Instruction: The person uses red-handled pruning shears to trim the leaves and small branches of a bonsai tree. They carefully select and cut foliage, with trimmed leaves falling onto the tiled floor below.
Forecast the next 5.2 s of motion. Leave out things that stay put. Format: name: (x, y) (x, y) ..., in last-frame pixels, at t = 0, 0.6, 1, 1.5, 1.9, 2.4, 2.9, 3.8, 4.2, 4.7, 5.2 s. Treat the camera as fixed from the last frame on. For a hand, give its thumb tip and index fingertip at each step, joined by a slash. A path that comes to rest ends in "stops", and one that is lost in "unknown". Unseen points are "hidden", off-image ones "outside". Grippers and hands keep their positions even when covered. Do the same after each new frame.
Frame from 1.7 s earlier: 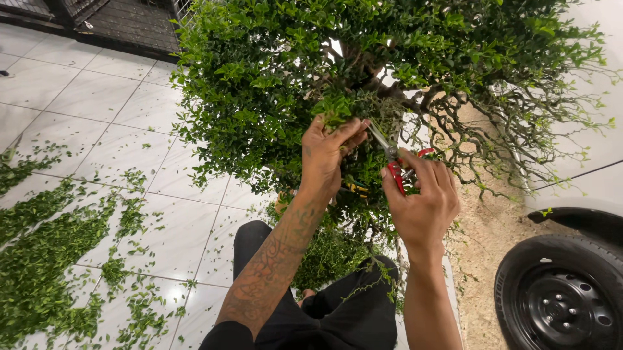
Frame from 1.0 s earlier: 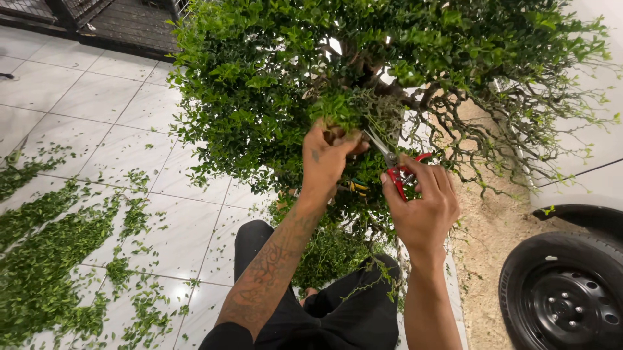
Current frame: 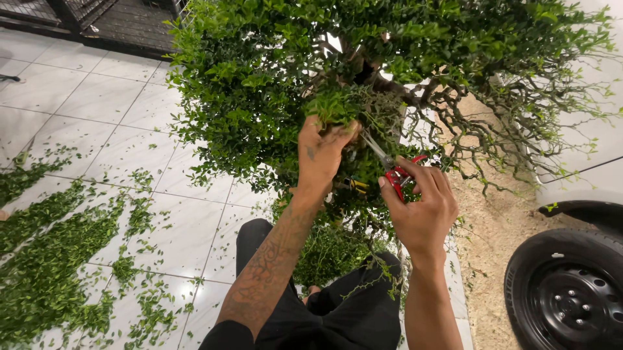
red-handled pruning shears: (390, 164) (383, 163) (381, 160) (389, 159) (383, 153) (384, 155) (389, 154) (386, 148) (394, 166) (391, 158) (390, 169)
left hand: (345, 118)/(349, 113) (342, 127)/(353, 123) (345, 129)/(355, 123) (342, 130)/(352, 122) (343, 132)/(350, 124) (344, 133)/(350, 128) (350, 137)/(357, 129) (348, 144)/(354, 133) (350, 142)/(353, 128) (346, 140)/(355, 128) (342, 149)/(342, 129)
right hand: (385, 178)/(401, 162) (381, 176)/(394, 158) (376, 172)/(390, 154) (385, 174)/(400, 158) (379, 168)/(393, 152) (383, 168)/(395, 154) (384, 166)/(399, 152) (388, 160)/(401, 142) (392, 181)/(407, 159) (389, 171)/(405, 154) (382, 181)/(400, 167)

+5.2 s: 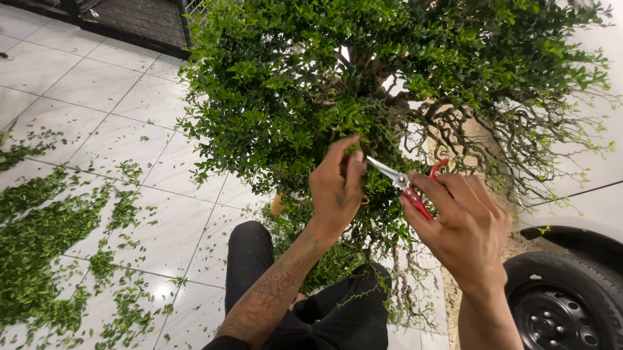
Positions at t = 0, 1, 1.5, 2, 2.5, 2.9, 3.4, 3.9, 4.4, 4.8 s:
red-handled pruning shears: (404, 183) (413, 145) (419, 147) (435, 148) (452, 138) (420, 175) (413, 150) (413, 149) (421, 156) (413, 150)
left hand: (357, 159)/(359, 140) (361, 118)/(354, 119) (366, 169)/(366, 159) (376, 146)/(368, 125) (385, 124)/(379, 149) (359, 141)/(366, 133) (388, 136)/(382, 129) (387, 125)/(372, 154) (349, 96)/(381, 109) (339, 102)/(378, 109)
right hand: (396, 194)/(414, 181) (408, 157)/(421, 134) (408, 157)/(425, 150) (428, 156)/(442, 146) (446, 156)/(462, 130) (409, 191)/(432, 178) (405, 162)/(425, 149) (405, 162)/(425, 151) (411, 166)/(434, 157) (406, 160)/(425, 149)

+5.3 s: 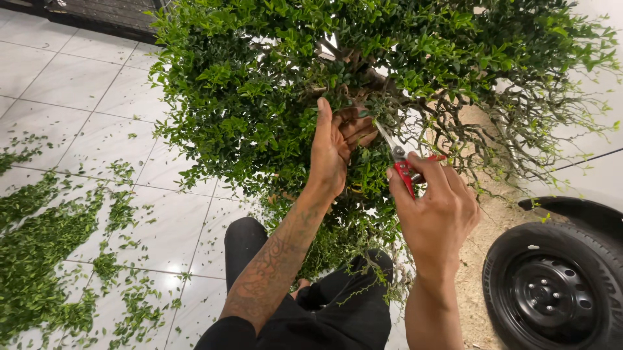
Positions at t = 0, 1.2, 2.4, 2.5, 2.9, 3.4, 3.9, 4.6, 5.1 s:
red-handled pruning shears: (399, 156) (401, 152) (394, 153) (394, 152) (404, 161) (408, 164) (407, 165) (407, 175) (407, 179)
left hand: (321, 104)/(364, 109) (317, 108)/(360, 109) (366, 133)/(369, 129) (365, 128)/(364, 121) (362, 139)/(363, 133) (364, 146)/(367, 117) (364, 130)/(370, 132) (365, 131)/(367, 135) (369, 135)/(367, 132)
right hand: (394, 167)/(411, 159) (393, 166)/(412, 158) (390, 162)/(405, 155) (390, 162)/(404, 154) (402, 170)/(413, 164) (400, 176)/(419, 166) (401, 178)/(421, 167) (400, 187)/(419, 173) (401, 194)/(421, 179)

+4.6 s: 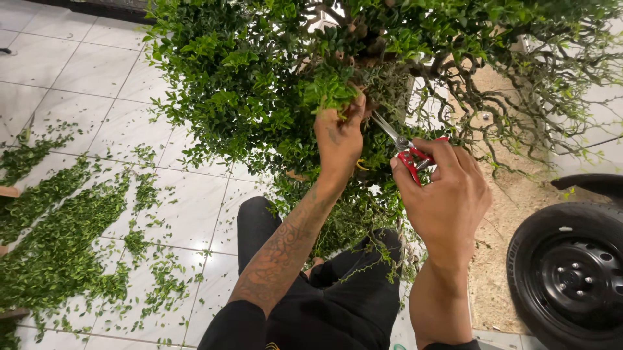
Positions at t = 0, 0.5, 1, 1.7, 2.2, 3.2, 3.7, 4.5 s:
red-handled pruning shears: (404, 147) (405, 152) (405, 155) (398, 162) (398, 164) (404, 179) (401, 150) (395, 118)
left hand: (362, 102)/(364, 106) (365, 105)/(364, 103) (361, 105)/(362, 104) (341, 103)/(344, 106) (339, 101)/(339, 90) (331, 93)/(337, 85) (367, 90)/(367, 89) (360, 103)/(353, 94)
right hand: (397, 160)/(418, 144) (398, 168)/(420, 151) (400, 170)/(419, 156) (392, 177)/(410, 162) (393, 179)/(411, 164) (400, 193)/(415, 179) (394, 167)/(415, 151) (387, 131)/(409, 120)

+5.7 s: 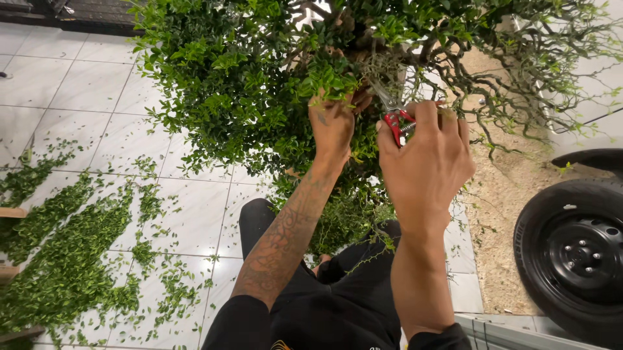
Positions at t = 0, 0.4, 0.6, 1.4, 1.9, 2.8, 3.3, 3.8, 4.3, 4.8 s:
red-handled pruning shears: (390, 107) (385, 100) (383, 99) (408, 141) (459, 228) (429, 151) (383, 55) (374, 59) (372, 57) (369, 48)
left hand: (357, 84)/(357, 104) (344, 91)/(350, 91) (333, 95)/(346, 82) (350, 96)/(356, 89) (319, 92)/(307, 78) (298, 86)/(293, 63) (316, 34)/(295, 16) (316, 72)/(310, 44) (315, 71)/(307, 43) (315, 50)/(313, 24)
right hand: (385, 123)/(409, 115) (379, 117)/(400, 105) (377, 114)/(397, 104) (402, 154)/(425, 143) (447, 237)/(459, 220) (431, 184)/(451, 147) (377, 71)/(403, 53) (372, 70)/(405, 58) (369, 67)/(409, 90) (360, 61)/(408, 45)

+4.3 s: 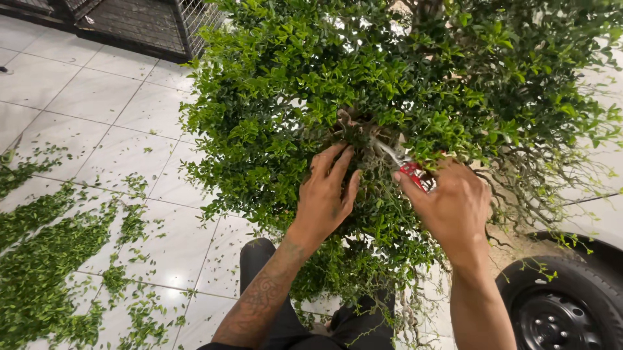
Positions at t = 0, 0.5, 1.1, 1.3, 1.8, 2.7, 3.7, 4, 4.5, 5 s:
left hand: (357, 172)/(353, 148) (358, 154)/(360, 132) (357, 145)/(365, 138) (360, 146)/(366, 140) (362, 156)/(353, 153) (356, 158)/(357, 154) (354, 161)/(356, 156) stops
right hand: (402, 173)/(432, 196) (399, 174)/(438, 164) (411, 180)/(438, 171) (410, 181)/(437, 171) (407, 181)/(437, 170) (408, 178)/(439, 171) (402, 174)/(436, 181) (404, 176)/(437, 174) (404, 175)/(433, 203) (402, 175)/(434, 182)

